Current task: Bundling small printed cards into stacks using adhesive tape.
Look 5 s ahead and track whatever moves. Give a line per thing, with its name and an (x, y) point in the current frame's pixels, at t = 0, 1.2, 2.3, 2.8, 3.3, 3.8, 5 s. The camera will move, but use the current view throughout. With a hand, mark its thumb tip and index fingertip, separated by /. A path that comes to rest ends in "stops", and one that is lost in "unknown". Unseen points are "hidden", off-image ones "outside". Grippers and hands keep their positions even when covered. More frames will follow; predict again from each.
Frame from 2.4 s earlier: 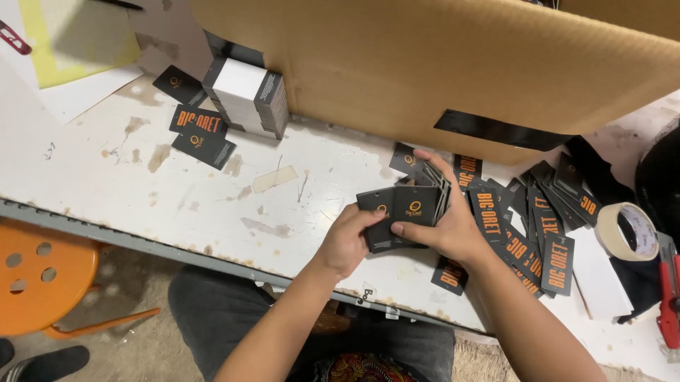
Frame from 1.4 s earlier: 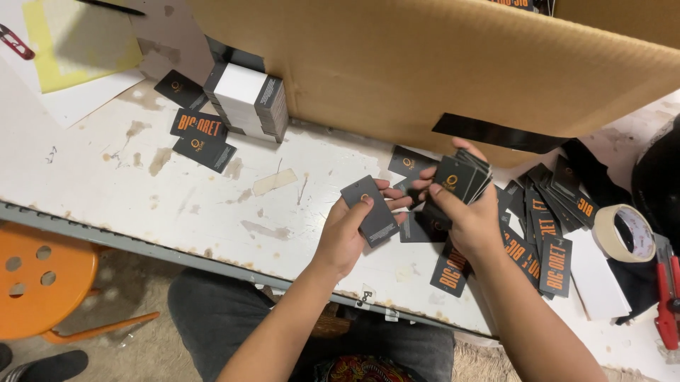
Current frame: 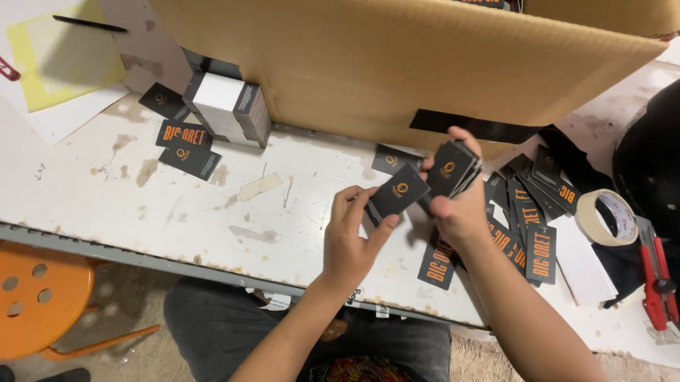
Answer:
stack of black printed cards: (452, 170) (358, 248) (367, 248) (367, 239) (370, 242) (370, 246) (369, 252)
left hand: (396, 217)/(375, 193) (384, 274)/(370, 230) (389, 283)/(378, 224) (390, 266)/(373, 223) (388, 268)/(375, 231) (389, 274)/(377, 240) (338, 220)/(356, 214)
right hand: (439, 211)/(453, 129) (360, 298)/(350, 224) (347, 282)/(346, 254) (359, 263)/(355, 254) (360, 280)/(355, 247) (371, 293)/(362, 201) (359, 260)/(372, 241)

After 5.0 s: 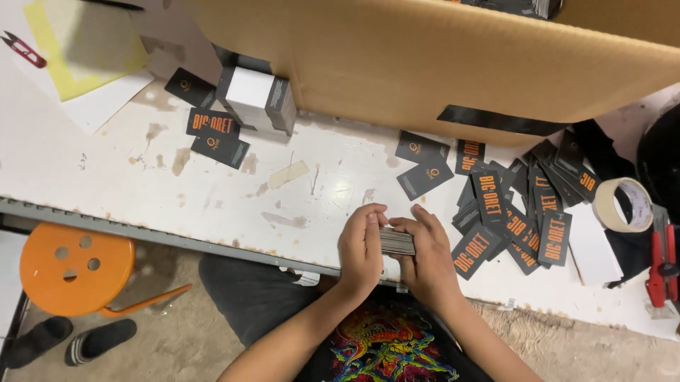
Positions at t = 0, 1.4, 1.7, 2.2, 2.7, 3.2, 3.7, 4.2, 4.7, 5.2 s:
stack of black printed cards: (396, 242) (393, 234) (389, 236) (394, 238) (394, 236) (376, 240) (392, 238) (390, 237) (386, 235) (384, 236)
left hand: (369, 215)/(385, 208) (375, 213)/(385, 203) (390, 253)/(386, 219) (385, 239)/(390, 229) (383, 240)/(388, 227) (384, 242)/(386, 236) (387, 240)/(389, 229) (389, 240)/(388, 228) (390, 254)/(380, 209) (362, 242)/(368, 221)
right hand: (386, 248)/(398, 230) (393, 241)/(394, 222) (394, 240)/(395, 223) (394, 243)/(396, 226) (404, 274)/(406, 197) (378, 237)/(381, 163) (394, 253)/(392, 220) (385, 246)/(390, 220) stops

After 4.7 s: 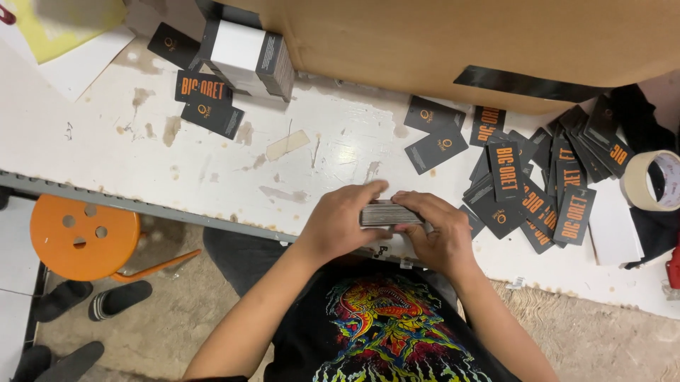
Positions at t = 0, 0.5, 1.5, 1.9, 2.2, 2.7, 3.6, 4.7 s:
white paper strip with yellow backing: (615, 225) (615, 225) (615, 225) (615, 225) (619, 230) (644, 238) (541, 159) (393, 223)
roll of masking tape: (652, 181) (652, 181) (652, 181) (652, 181) (652, 181) (652, 181) (486, 165) (439, 148)
left hand: (394, 235)/(384, 186) (365, 220)/(371, 199) (382, 216)/(388, 206) (377, 228)/(386, 205) (376, 225)/(387, 206) (376, 226)/(386, 205) (373, 224)/(379, 214) (381, 226)/(365, 179)
right hand: (391, 223)/(396, 203) (390, 226)/(395, 204) (403, 251)/(435, 180) (615, 232)/(661, 227) (623, 233)/(638, 234) (678, 253)/(679, 256) (509, 210)/(530, 183) (404, 241)/(421, 238)

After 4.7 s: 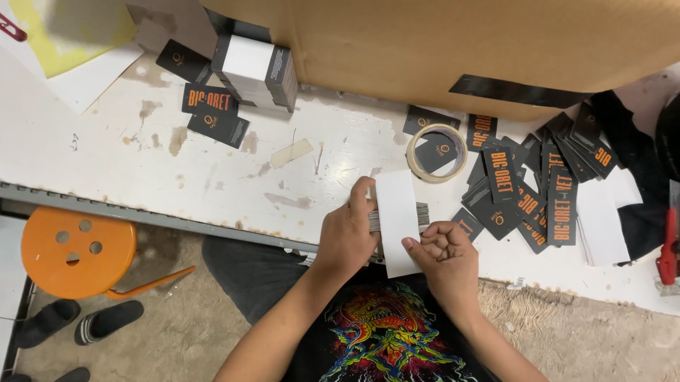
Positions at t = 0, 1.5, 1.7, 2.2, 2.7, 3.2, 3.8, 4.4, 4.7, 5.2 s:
stack of black printed cards: (398, 218) (407, 210) (407, 210) (407, 214) (397, 205) (390, 204) (383, 198) (379, 189) (375, 187) (375, 194)
white paper strip with yellow backing: (398, 223) (406, 234) (406, 235) (402, 232) (403, 227) (403, 226) (394, 215) (388, 199) (382, 199) (378, 215)
left hand: (385, 228)/(370, 182) (371, 211)/(392, 200) (376, 216)/(393, 205) (386, 220)/(391, 208) (395, 218)/(384, 203) (390, 227)/(380, 210) (393, 219)/(380, 200) (389, 218)/(375, 198) (381, 209)/(370, 195) (385, 233)/(372, 204)
right hand: (408, 242)/(425, 239) (415, 251)/(434, 250) (414, 254)/(434, 251) (401, 248)/(423, 241) (412, 236)/(435, 228) (413, 220)/(442, 202) (399, 216)/(408, 216) (403, 195)/(409, 208) (395, 191)/(404, 209) (394, 202)/(408, 209)

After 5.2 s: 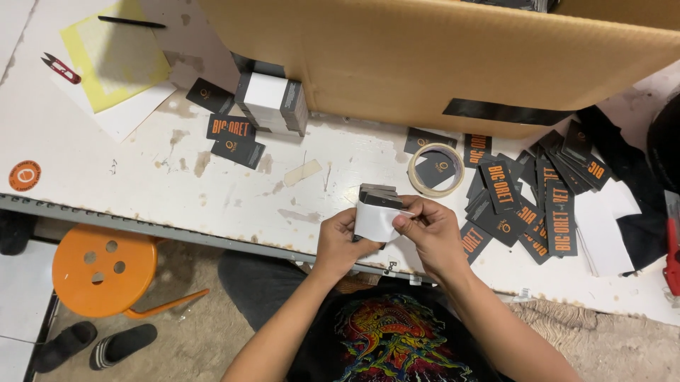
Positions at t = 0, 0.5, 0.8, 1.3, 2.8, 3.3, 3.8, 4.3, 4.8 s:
stack of black printed cards: (377, 207) (377, 214) (372, 220) (371, 225) (388, 225) (387, 223) stops
white paper strip with yellow backing: (378, 223) (377, 231) (377, 238) hidden (390, 236) (388, 237) (393, 236) (394, 246) (397, 237)
left hand: (388, 242)/(375, 216) (383, 250)/(372, 221) (390, 260)/(380, 226) (381, 241)/(380, 212) (377, 215)/(384, 214) (380, 213)/(385, 210) (377, 211)/(390, 205) (380, 213)/(392, 205) (391, 224)/(396, 208)
right hand: (395, 213)/(408, 220) (394, 225)/(408, 232) (388, 230)/(402, 237) (386, 230)/(386, 227) (395, 228)/(393, 209) (398, 228)/(397, 209) (396, 224)/(393, 203) (402, 239)/(401, 241) (406, 228)/(407, 236)

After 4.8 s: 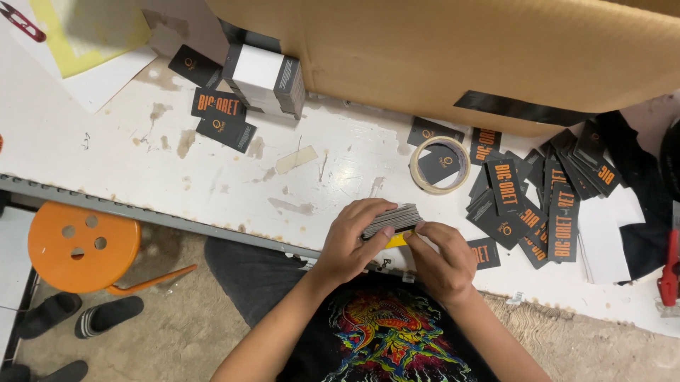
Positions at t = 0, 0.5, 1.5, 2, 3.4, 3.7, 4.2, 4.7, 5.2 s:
stack of black printed cards: (391, 221) (391, 218) (386, 227) (388, 226) (397, 237) (399, 240) (391, 246) (394, 242) (391, 237)
left hand: (391, 227)/(398, 209) (388, 222)/(392, 205) (384, 215)/(392, 216) (376, 213)/(389, 217) (394, 246)/(400, 235) (390, 245)/(395, 241) (392, 246)/(389, 245) (385, 240)/(386, 242) (378, 226)/(385, 227)
right hand: (407, 231)/(407, 239) (417, 245)/(410, 249) (395, 237)/(392, 244) (403, 230)/(397, 241) (422, 241)/(403, 231) (414, 244)/(403, 235) (406, 239)/(405, 246) (405, 236)/(406, 244) (407, 226)/(403, 235)

